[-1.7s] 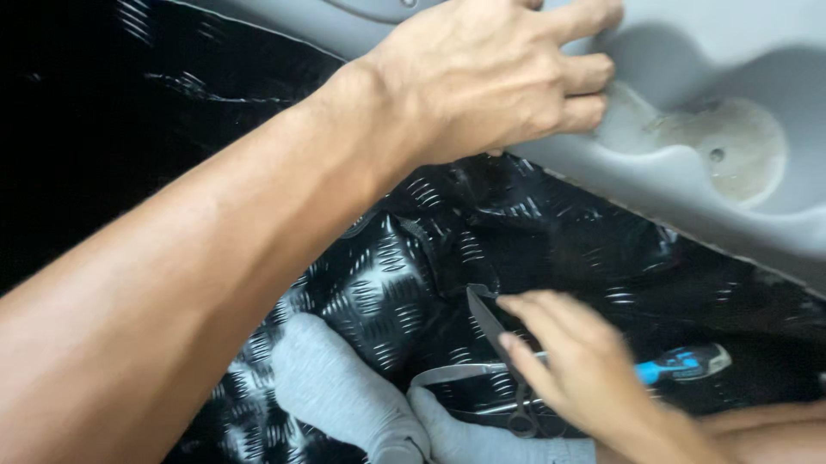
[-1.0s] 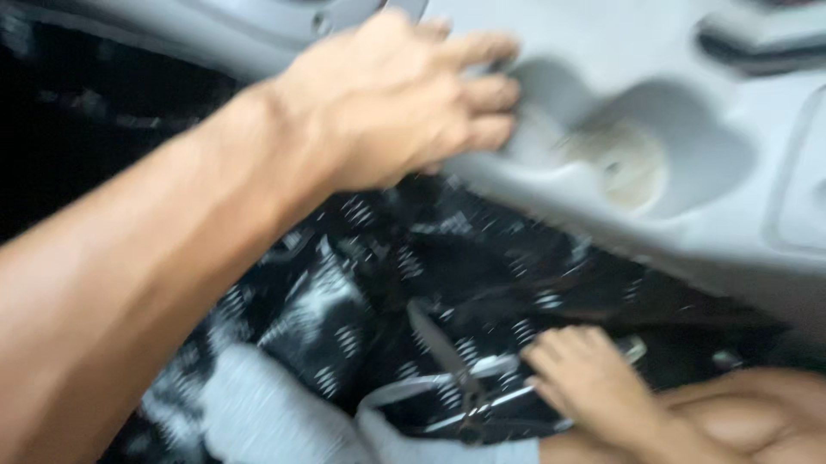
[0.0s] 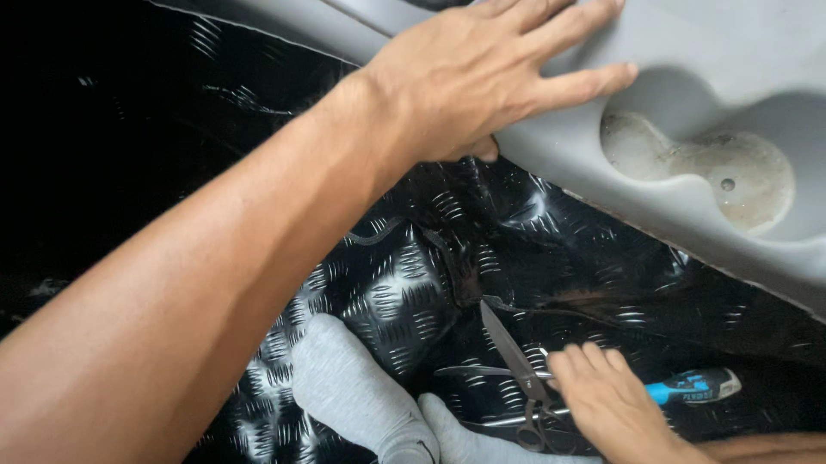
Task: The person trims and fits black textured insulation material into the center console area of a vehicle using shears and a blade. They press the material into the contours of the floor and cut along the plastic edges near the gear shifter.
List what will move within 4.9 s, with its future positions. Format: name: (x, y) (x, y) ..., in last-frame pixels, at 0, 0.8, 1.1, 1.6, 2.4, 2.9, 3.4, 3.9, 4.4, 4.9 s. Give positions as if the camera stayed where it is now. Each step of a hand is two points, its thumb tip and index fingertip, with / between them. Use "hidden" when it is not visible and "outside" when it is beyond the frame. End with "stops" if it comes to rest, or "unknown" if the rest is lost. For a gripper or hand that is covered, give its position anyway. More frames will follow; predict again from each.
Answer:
silver table knife: (539, 374) (601, 226) (584, 145) (575, 164) (592, 149) (624, 268) (551, 240) (543, 217) (543, 267) (544, 248)
left hand: (478, 152)/(634, 67) (490, 141)/(601, 39) (494, 129)/(593, 32) (501, 149)/(610, 40) (568, 104)/(615, 70) (504, 121)/(614, 102) (553, 130)/(596, 122) (554, 137)/(581, 127) (547, 121)/(604, 122) (556, 127)/(610, 121)
right hand: (565, 396)/(555, 372) (624, 208)/(662, 199) (595, 151)/(625, 115) (587, 189)/(654, 166) (608, 185)/(667, 168) (643, 287)/(649, 218) (569, 301)/(555, 254) (544, 247)/(542, 210) (557, 323)/(556, 273) (554, 288)/(551, 242)

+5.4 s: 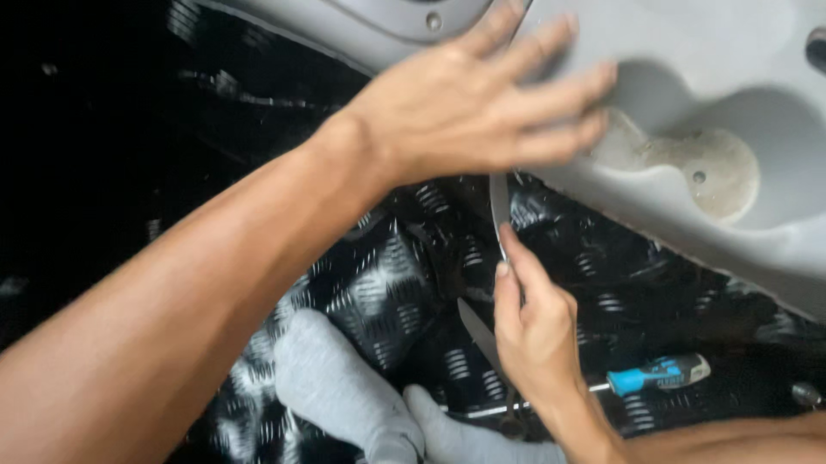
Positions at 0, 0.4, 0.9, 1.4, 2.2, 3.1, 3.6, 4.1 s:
silver table knife: (503, 238) (496, 274) (506, 260) (472, 256) (460, 244) (475, 264) (493, 266) (524, 332)
left hand: (517, 117)/(588, 98) (456, 216)/(431, 214) (473, 177)/(448, 202) (465, 172)/(440, 202) (460, 181)/(440, 185) (460, 180)/(442, 193) (461, 164)/(433, 182) (470, 222)/(471, 227)
right hand: (507, 268)/(510, 228) (513, 284)/(497, 291) (525, 260)/(506, 284) (496, 242)/(474, 270) (480, 217)/(451, 244) (483, 208)/(463, 238) (497, 280)/(480, 306) (519, 325)/(496, 328)

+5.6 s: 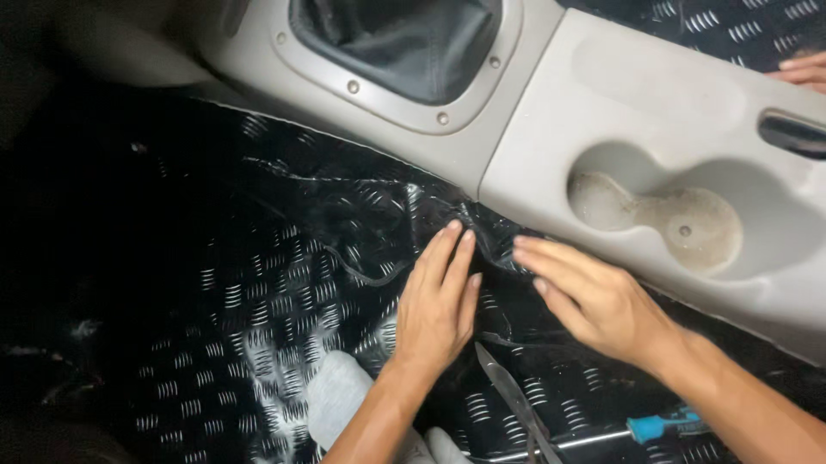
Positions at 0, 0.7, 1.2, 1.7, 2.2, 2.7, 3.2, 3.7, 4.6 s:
left hand: (476, 278)/(469, 232) (479, 280)/(475, 237) (486, 286)/(481, 242) (507, 258)/(472, 198) (493, 247)/(458, 195) (495, 240)/(408, 177) (496, 254)/(465, 260) (489, 251)/(460, 258) (486, 262)/(479, 268)
right hand: (533, 285)/(513, 251) (493, 438)/(483, 428) (561, 315)/(555, 299) (558, 233)/(600, 202) (549, 236)/(593, 212) (547, 245)/(604, 222) (538, 243)/(581, 222) (550, 237)/(591, 220) (559, 235)/(602, 220)

